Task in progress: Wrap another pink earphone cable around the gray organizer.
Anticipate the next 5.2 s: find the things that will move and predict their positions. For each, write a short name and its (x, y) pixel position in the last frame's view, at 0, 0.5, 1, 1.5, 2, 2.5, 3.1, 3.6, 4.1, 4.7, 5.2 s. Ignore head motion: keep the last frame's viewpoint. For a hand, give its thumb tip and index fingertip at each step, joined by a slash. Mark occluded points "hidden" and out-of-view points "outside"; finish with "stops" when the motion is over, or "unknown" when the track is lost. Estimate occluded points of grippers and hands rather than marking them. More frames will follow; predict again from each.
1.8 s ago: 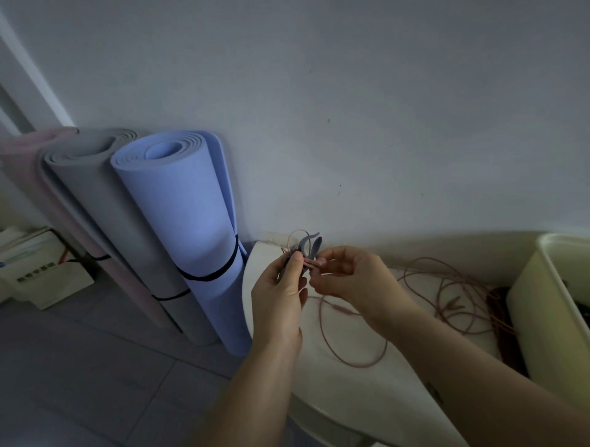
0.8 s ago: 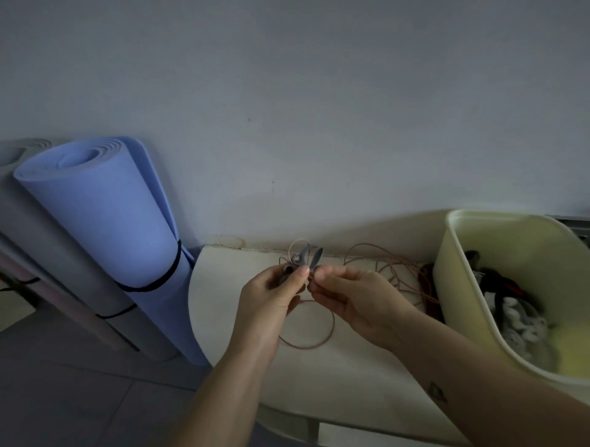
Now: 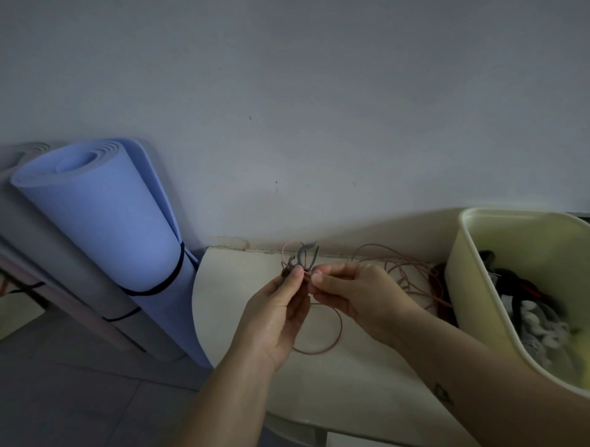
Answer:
gray cable organizer: (302, 262) (302, 264) (301, 256) (304, 256) (303, 255) (296, 253) (298, 254) (299, 254) (306, 259) (314, 320) (312, 323)
pink earphone cable: (337, 313) (339, 317) (340, 319) (340, 310) (339, 313) (340, 317) (339, 313) (338, 314) (340, 320) (390, 327) (389, 330)
left hand: (304, 268)/(308, 268) (304, 269)/(308, 268) (302, 264)/(303, 262) (300, 264)/(305, 258) (305, 260)/(309, 260) (294, 255)/(303, 260) (298, 258)/(308, 262) (298, 258)/(303, 255) (308, 265)/(313, 275) (321, 329)/(321, 327) (319, 332)/(319, 327)
right hand: (310, 278)/(311, 276) (309, 283)/(308, 280) (312, 274)/(308, 274) (312, 270)/(312, 268) (310, 274)/(307, 274) (307, 279)/(309, 265) (303, 284)/(305, 273) (306, 269)/(304, 270) (310, 272)/(304, 285) (308, 304)/(302, 294) (309, 319)/(307, 310)

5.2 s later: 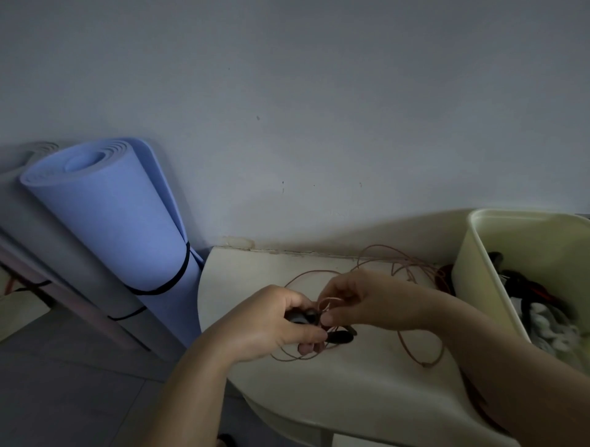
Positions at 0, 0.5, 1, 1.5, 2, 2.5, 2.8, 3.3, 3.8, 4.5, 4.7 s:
gray cable organizer: (320, 324) (328, 326) (325, 303) (291, 252) (296, 254) (300, 261) (304, 263) (299, 258) (281, 256) (334, 283) (343, 282)
pink earphone cable: (398, 333) (360, 318) (354, 334) (348, 307) (329, 315) (346, 311) (346, 311) (346, 303) (370, 283) (385, 305) (389, 303)
left hand: (327, 333)/(327, 328) (329, 339)/(329, 330) (331, 323)/(324, 302) (291, 257)/(299, 264) (298, 256)/(308, 257) (304, 262)/(313, 263) (308, 265)/(316, 263) (302, 258)/(315, 257) (285, 253)/(292, 253) (333, 286)/(339, 277) (343, 286)/(350, 273)
right hand: (316, 320)/(315, 311) (324, 276)/(323, 288) (320, 288)/(316, 295) (328, 261)/(324, 265) (302, 276)/(307, 262) (310, 277)/(311, 268) (314, 274)/(315, 271) (320, 252)/(307, 247) (301, 309)/(290, 293) (350, 242)/(350, 250) (350, 243)/(351, 259)

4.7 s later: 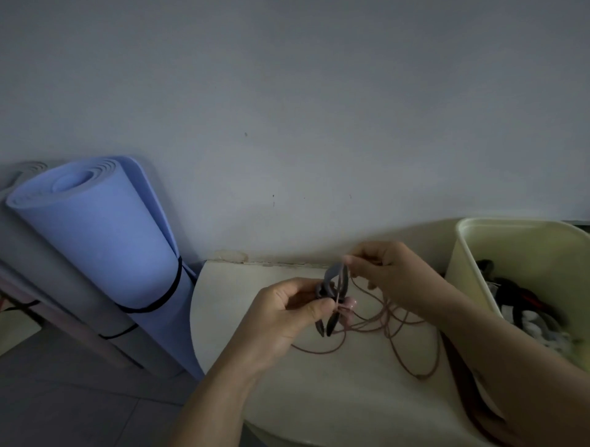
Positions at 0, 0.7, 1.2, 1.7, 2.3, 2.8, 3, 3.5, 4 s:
gray cable organizer: (333, 297) (273, 274) (323, 297) (301, 273) (288, 275) (311, 294) (321, 299) (318, 282) (285, 274)
pink earphone cable: (380, 317) (372, 298) (376, 316) (390, 295) (356, 360) (370, 335) (378, 328) (367, 340) (356, 362)
left hand: (334, 301)/(340, 287) (274, 272)/(289, 269) (321, 301)/(329, 290) (301, 278)/(316, 264) (286, 274)/(306, 269) (306, 293)/(307, 286) (318, 299)/(320, 292) (317, 283)/(327, 273) (283, 274)/(300, 269)
right hand: (339, 257)/(342, 273) (288, 310)/(278, 311) (332, 259)/(343, 270) (311, 277)/(313, 303) (301, 304)/(301, 311) (323, 283)/(333, 298) (335, 267)/(346, 278) (315, 277)/(321, 307) (301, 304)/(304, 315)

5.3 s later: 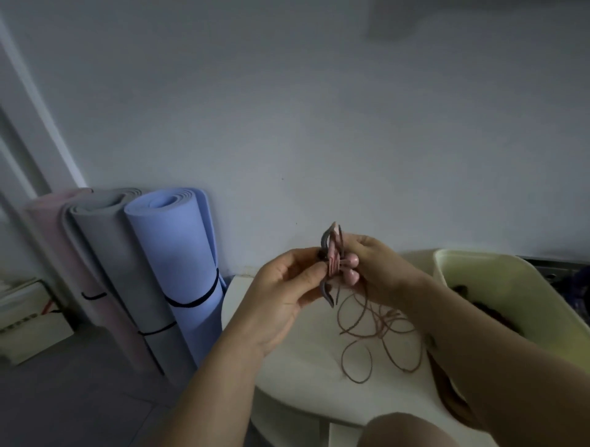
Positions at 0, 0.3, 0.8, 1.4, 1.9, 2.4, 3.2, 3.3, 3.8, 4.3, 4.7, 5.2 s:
gray cable organizer: (330, 263) (294, 252) (306, 270) (320, 276) (287, 265) (317, 276) (287, 263) (290, 264) (289, 264) (285, 268) (307, 267) (316, 267)
pink earphone cable: (374, 322) (354, 332) (370, 324) (364, 311) (366, 335) (363, 304) (363, 329) (362, 326) (360, 307) (360, 319) (357, 303) (357, 304)
left hand: (326, 266)/(337, 256) (294, 255)/(307, 244) (306, 270)/(314, 263) (317, 277)/(321, 268) (286, 264)/(296, 258) (310, 276)/(316, 270) (284, 261)/(296, 254) (287, 262)/(298, 256) (288, 264)/(294, 259) (286, 265)/(293, 260) (302, 267)/(310, 263) (312, 268)/(316, 261)
right hand: (325, 228)/(328, 262) (314, 262)/(305, 277) (323, 273)/(327, 286) (321, 255)/(328, 271) (304, 286)/(293, 288) (317, 234)/(329, 245) (301, 290)/(297, 296) (302, 290)/(302, 299) (304, 266)/(308, 278) (299, 282)/(306, 294) (317, 234)/(321, 249) (324, 242)/(321, 257)

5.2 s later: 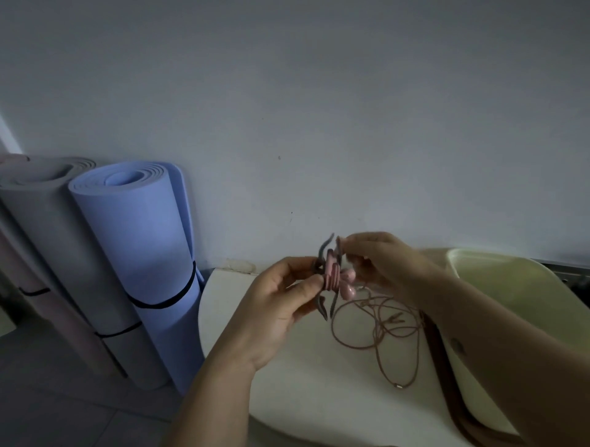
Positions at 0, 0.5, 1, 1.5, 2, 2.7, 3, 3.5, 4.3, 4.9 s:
gray cable organizer: (328, 274) (283, 263) (319, 276) (331, 293) (284, 254) (306, 271) (317, 286) (314, 275) (193, 241) (229, 240)
pink earphone cable: (380, 323) (379, 354) (375, 318) (378, 320) (345, 336) (339, 341) (345, 330) (366, 368) (370, 369) (355, 373)
left hand: (326, 276)/(327, 265) (282, 261)/(296, 254) (312, 277)/(318, 269) (323, 292)/(327, 283) (286, 258)/(302, 245) (299, 271)/(300, 263) (308, 283)/(315, 277) (311, 273)/(326, 266) (193, 240)/(201, 225) (226, 244)/(236, 233)
right hand: (336, 241)/(333, 261) (301, 292)/(299, 304) (327, 253)/(337, 254) (342, 252)/(348, 254) (306, 271)/(304, 292) (324, 241)/(322, 241) (323, 260)/(337, 248) (309, 252)/(319, 292) (322, 279)/(330, 299) (261, 271)/(256, 284)

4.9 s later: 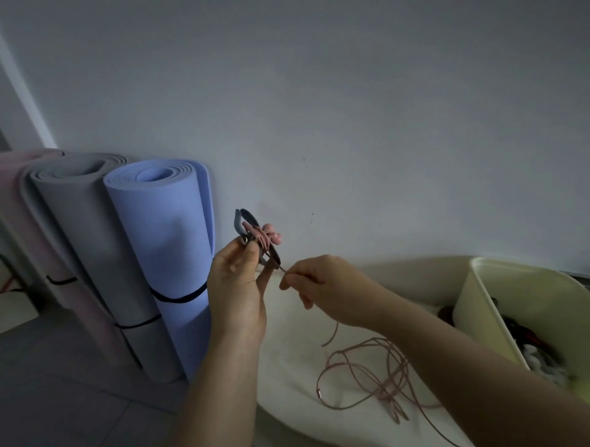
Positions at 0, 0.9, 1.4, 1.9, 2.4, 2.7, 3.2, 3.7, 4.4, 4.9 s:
gray cable organizer: (255, 239) (325, 266) (272, 244) (275, 251) (278, 255) (302, 258) (332, 276) (335, 269) (299, 255) (313, 270)
pink earphone cable: (379, 377) (407, 348) (395, 359) (364, 355) (361, 353) (359, 348) (367, 331) (347, 330) (339, 368) (360, 316)
left hand: (253, 243)/(262, 232) (319, 268)/(334, 257) (274, 246)/(287, 234) (275, 253)/(285, 240) (277, 258)/(285, 245) (300, 258)/(298, 252) (321, 278)/(331, 269) (327, 269)/(331, 257) (296, 257)/(301, 250) (308, 268)/(307, 263)
right hand: (287, 270)/(280, 283) (322, 248)/(333, 268) (297, 279)/(292, 288) (312, 268)/(305, 276) (333, 260)/(322, 274) (308, 243)/(316, 255) (339, 240)/(338, 240) (338, 252)/(334, 264) (325, 256)/(329, 268) (320, 269)/(338, 271)

